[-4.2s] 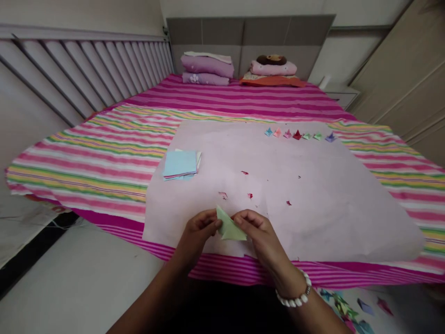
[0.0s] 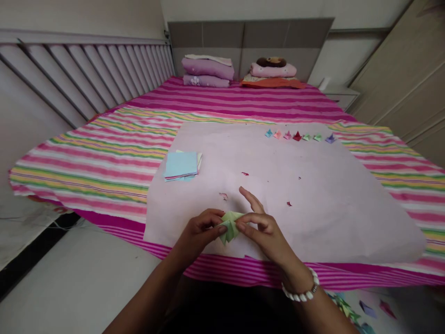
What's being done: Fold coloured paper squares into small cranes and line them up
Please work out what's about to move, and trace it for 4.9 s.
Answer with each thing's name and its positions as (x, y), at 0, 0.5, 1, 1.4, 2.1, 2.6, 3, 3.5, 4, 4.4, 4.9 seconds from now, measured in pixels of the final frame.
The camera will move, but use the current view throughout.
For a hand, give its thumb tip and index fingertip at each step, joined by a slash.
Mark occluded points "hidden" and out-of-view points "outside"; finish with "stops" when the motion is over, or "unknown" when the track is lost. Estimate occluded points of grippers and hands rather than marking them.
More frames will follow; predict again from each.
left hand: (227, 228)/(225, 233) (229, 227)/(230, 225) (227, 224)/(226, 230) (228, 229)/(230, 230) (223, 231)/(226, 227) (219, 228)/(225, 225) (219, 226)/(223, 222) (218, 228)/(223, 226) (230, 242)/(233, 234) (222, 227)/(217, 217) (221, 226)/(212, 219)
right hand: (236, 224)/(235, 229) (234, 225)/(235, 230) (233, 228)/(235, 234) (236, 233)/(234, 229) (238, 233)/(234, 220) (250, 229)/(237, 209) (239, 236)/(236, 218) (245, 228)/(243, 201) (237, 217)/(235, 207) (231, 220)/(229, 217) (229, 221)/(224, 217)

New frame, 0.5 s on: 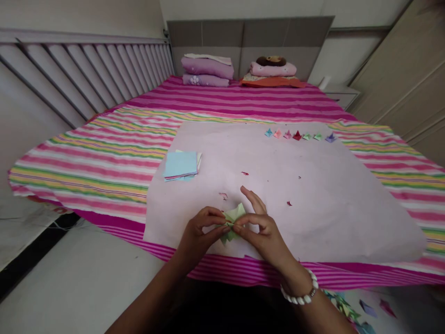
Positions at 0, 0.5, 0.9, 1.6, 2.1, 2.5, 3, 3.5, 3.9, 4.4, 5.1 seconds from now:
left hand: (228, 227)/(230, 225) (227, 224)/(225, 230) (228, 228)/(229, 230) (222, 231)/(226, 227) (219, 228)/(225, 225) (218, 226)/(223, 222) (218, 228)/(222, 226) (229, 242)/(232, 233) (222, 227)/(216, 217) (221, 225)/(212, 219) (220, 228)/(220, 232)
right hand: (234, 225)/(235, 230) (233, 227)/(234, 234) (236, 233)/(233, 229) (238, 233)/(234, 220) (250, 229)/(237, 209) (239, 235)/(235, 218) (244, 228)/(243, 201) (237, 216)/(235, 207) (231, 219)/(228, 216) (229, 221)/(224, 216) (227, 227)/(216, 223)

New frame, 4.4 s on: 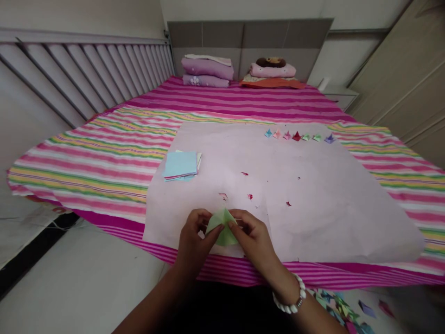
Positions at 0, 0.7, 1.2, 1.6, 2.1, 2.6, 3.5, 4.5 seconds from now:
light green origami paper: (224, 227) (226, 225) (226, 224) (226, 234) (230, 223) (226, 216) (230, 221) (226, 225)
left hand: (221, 225)/(212, 219) (219, 228)/(220, 231) (217, 228)/(225, 217) (220, 228)/(224, 227) (220, 227)/(213, 217) (229, 229)/(224, 221) (222, 222)/(228, 223) (220, 234)/(222, 233)
right hand: (228, 220)/(224, 216) (226, 227)/(216, 223) (228, 225)/(224, 228) (229, 228)/(221, 224) (235, 215)/(237, 222) (231, 217)/(231, 222) (237, 222)/(232, 208) (243, 232)/(228, 232)

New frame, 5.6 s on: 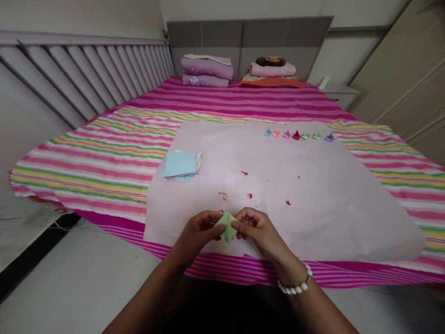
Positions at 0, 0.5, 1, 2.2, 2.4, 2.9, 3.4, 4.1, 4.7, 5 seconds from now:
light green origami paper: (227, 226) (229, 225) (229, 223) (229, 220) (230, 216) (230, 214) (230, 211) (232, 213) (228, 222) (228, 224)
left hand: (227, 226)/(226, 220) (230, 221)/(232, 218) (229, 211)/(232, 215) (231, 209)/(233, 213) (233, 216)/(234, 212) (227, 218)/(225, 228) (226, 219)/(218, 230) (226, 222)/(219, 210) (227, 226)/(216, 223) (227, 226)/(225, 223)
right hand: (230, 223)/(236, 225) (231, 223)/(234, 220) (233, 215)/(238, 225) (222, 229)/(224, 237) (225, 223)/(228, 236) (226, 222)/(228, 235) (236, 220)/(239, 205) (239, 218)/(239, 204) (235, 224)/(234, 215) (234, 227)/(232, 218)

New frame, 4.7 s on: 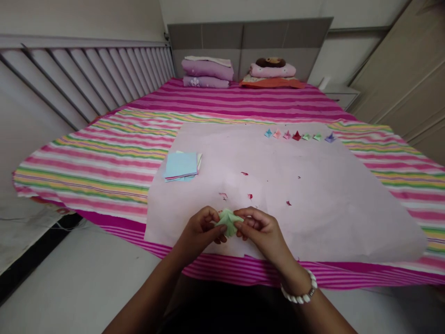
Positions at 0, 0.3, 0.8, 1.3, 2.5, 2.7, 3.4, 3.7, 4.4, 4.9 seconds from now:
left hand: (227, 226)/(217, 223) (228, 226)/(226, 223) (227, 225)/(230, 221) (224, 226)/(227, 225) (229, 229)/(228, 219) (225, 226)/(229, 212) (226, 230)/(229, 220) (226, 227)/(229, 220) (227, 228)/(231, 217) (229, 229)/(232, 224)
right hand: (235, 224)/(234, 215) (234, 227)/(233, 219) (233, 223)/(231, 222) (237, 229)/(233, 228) (229, 229)/(235, 224) (231, 228)/(237, 223) (234, 228)/(235, 221) (236, 226)/(233, 219) (235, 226)/(235, 217) (234, 226)/(233, 215)

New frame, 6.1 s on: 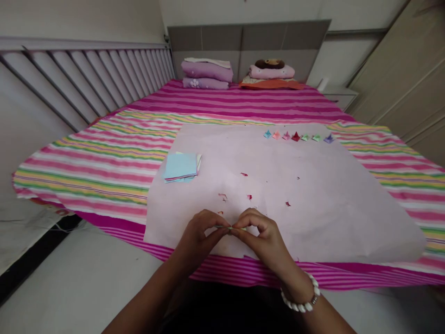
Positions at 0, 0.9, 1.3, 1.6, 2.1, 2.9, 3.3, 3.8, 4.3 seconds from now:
light green origami paper: (231, 228) (228, 228) (227, 222) (232, 224) (233, 230) (232, 227) (231, 229) (232, 228) (233, 219)
left hand: (228, 229)/(230, 229) (224, 225)/(225, 225) (229, 223)/(228, 228) (227, 221)/(230, 227) (230, 224)/(229, 227) (229, 223)/(228, 223) (229, 223)/(226, 223) (229, 221)/(226, 223) (234, 229)/(232, 210)
right hand: (232, 227)/(234, 231) (238, 224)/(242, 229) (236, 222)/(240, 230) (239, 216)/(238, 222) (235, 221)/(234, 225) (234, 227)/(233, 220) (235, 226)/(231, 222) (232, 226)/(231, 222) (237, 219)/(232, 220)

